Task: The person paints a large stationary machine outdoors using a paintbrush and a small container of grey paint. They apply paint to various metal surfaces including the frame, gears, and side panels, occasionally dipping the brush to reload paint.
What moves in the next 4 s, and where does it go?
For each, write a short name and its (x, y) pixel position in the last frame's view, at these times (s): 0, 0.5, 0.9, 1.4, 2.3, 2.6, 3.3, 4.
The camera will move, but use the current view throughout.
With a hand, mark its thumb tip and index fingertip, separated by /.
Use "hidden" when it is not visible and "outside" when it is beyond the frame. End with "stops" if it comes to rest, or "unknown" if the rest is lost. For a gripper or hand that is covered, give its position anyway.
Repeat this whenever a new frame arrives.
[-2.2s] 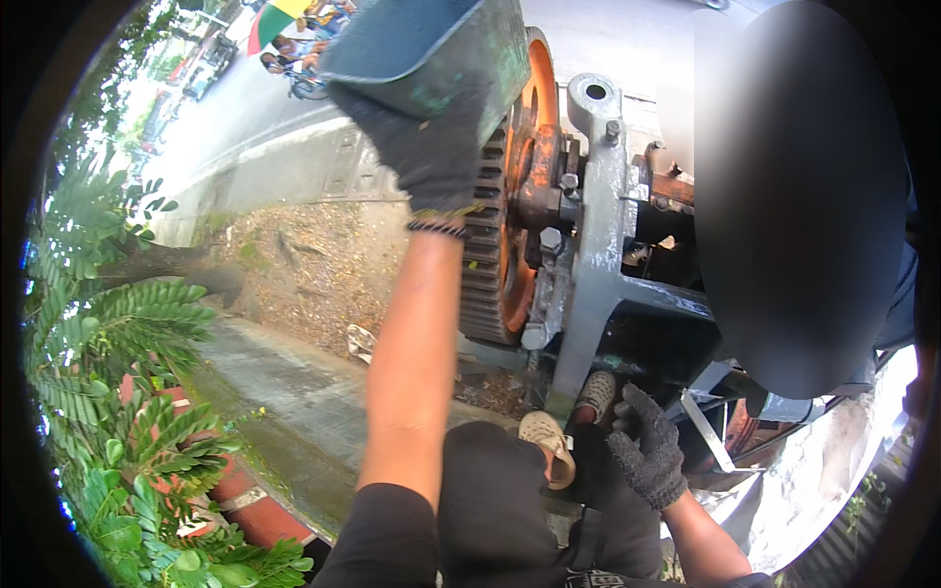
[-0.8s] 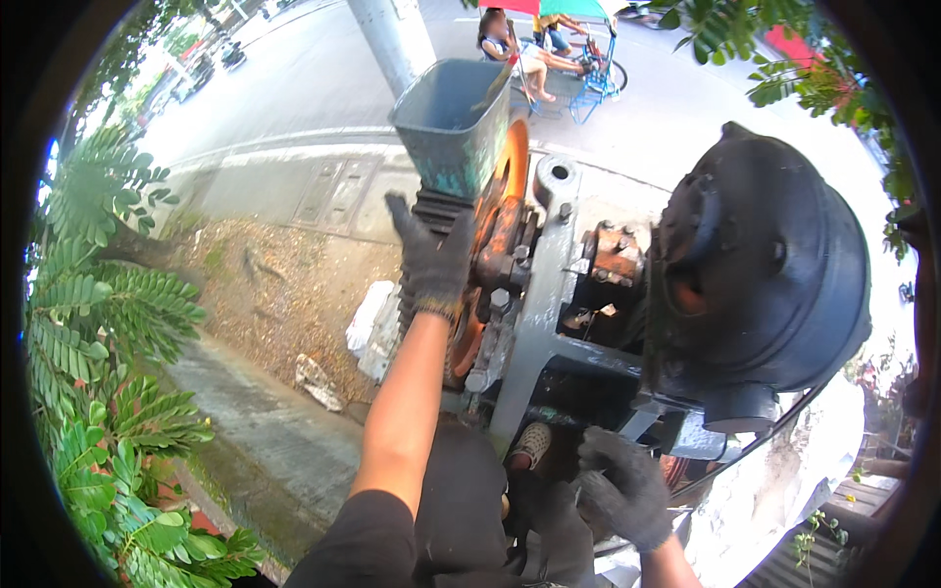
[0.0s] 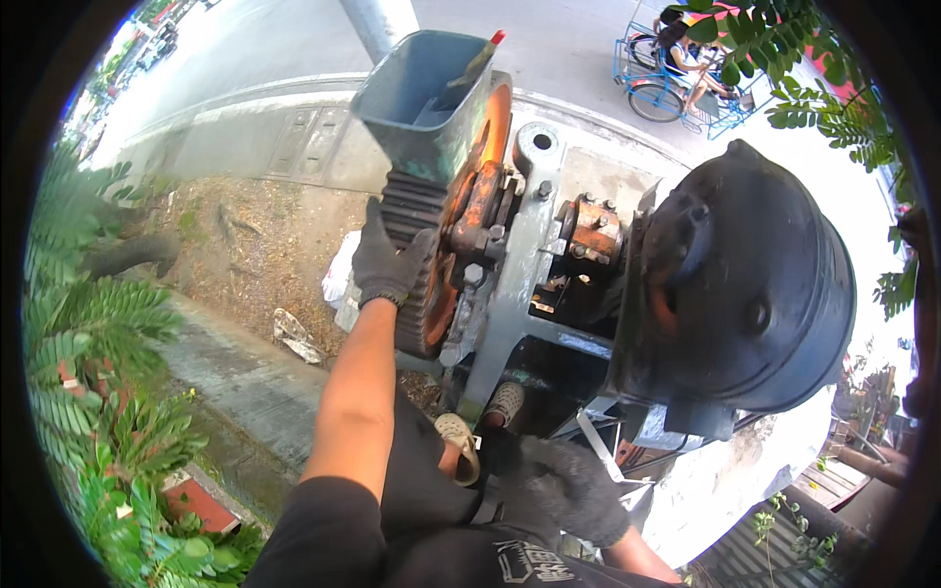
left hand: (427, 232)/(367, 201) (411, 238)/(369, 208) (415, 229)/(369, 203) (435, 256)/(366, 212) (437, 271)/(372, 221) (438, 266)/(376, 217) (416, 280)/(365, 253) (459, 358)/(445, 361)
right hand: (528, 487)/(527, 455) (525, 430)/(526, 413) (524, 442)/(528, 428) (550, 439)/(553, 428) (533, 404)/(535, 389) (543, 396)/(542, 388) (542, 414)/(543, 401) (567, 483)/(570, 474)

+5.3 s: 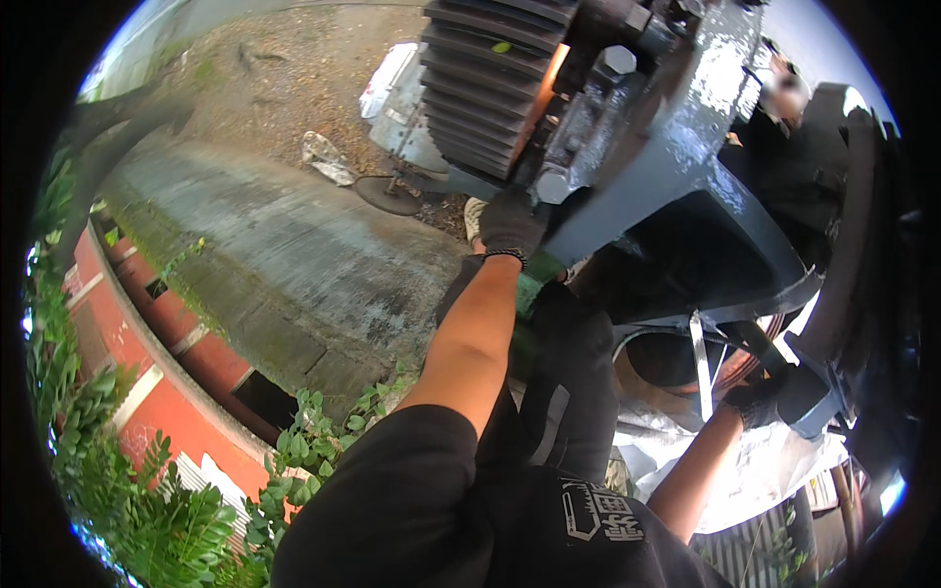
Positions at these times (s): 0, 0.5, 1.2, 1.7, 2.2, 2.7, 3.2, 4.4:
left hand: (546, 198)/(519, 195) (550, 204)/(526, 198) (551, 210)/(540, 175) (553, 205)/(536, 178) (548, 200)/(534, 195) (571, 218)/(552, 218) (430, 211)/(450, 216) (472, 27)/(521, 17)
right hand: (770, 355)/(785, 352) (773, 348)/(788, 355) (764, 354)/(791, 370) (781, 354)/(792, 367) unknown

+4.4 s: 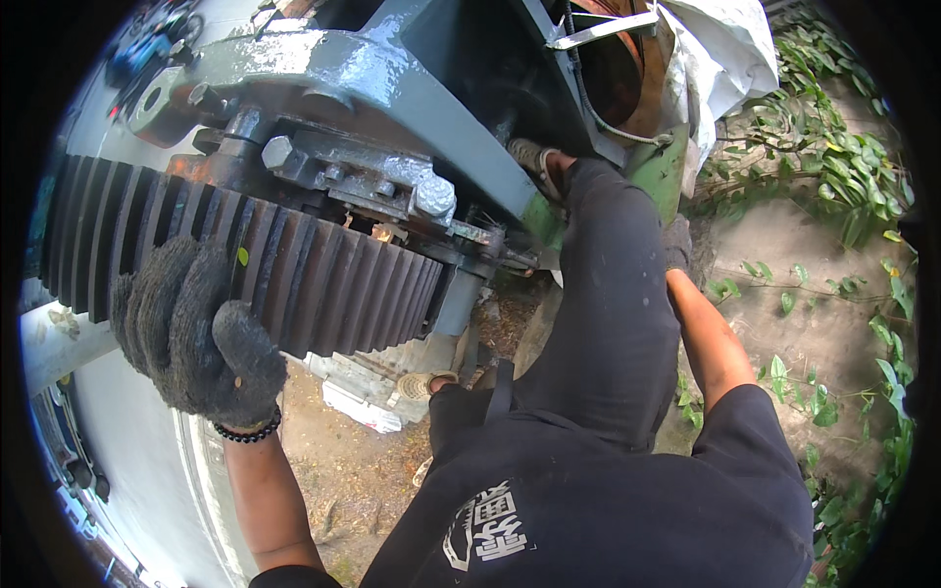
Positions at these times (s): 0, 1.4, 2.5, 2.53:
left hand: (224, 301)/(217, 252) (219, 300)/(217, 242) (185, 312)/(176, 250) (189, 311)/(178, 251)

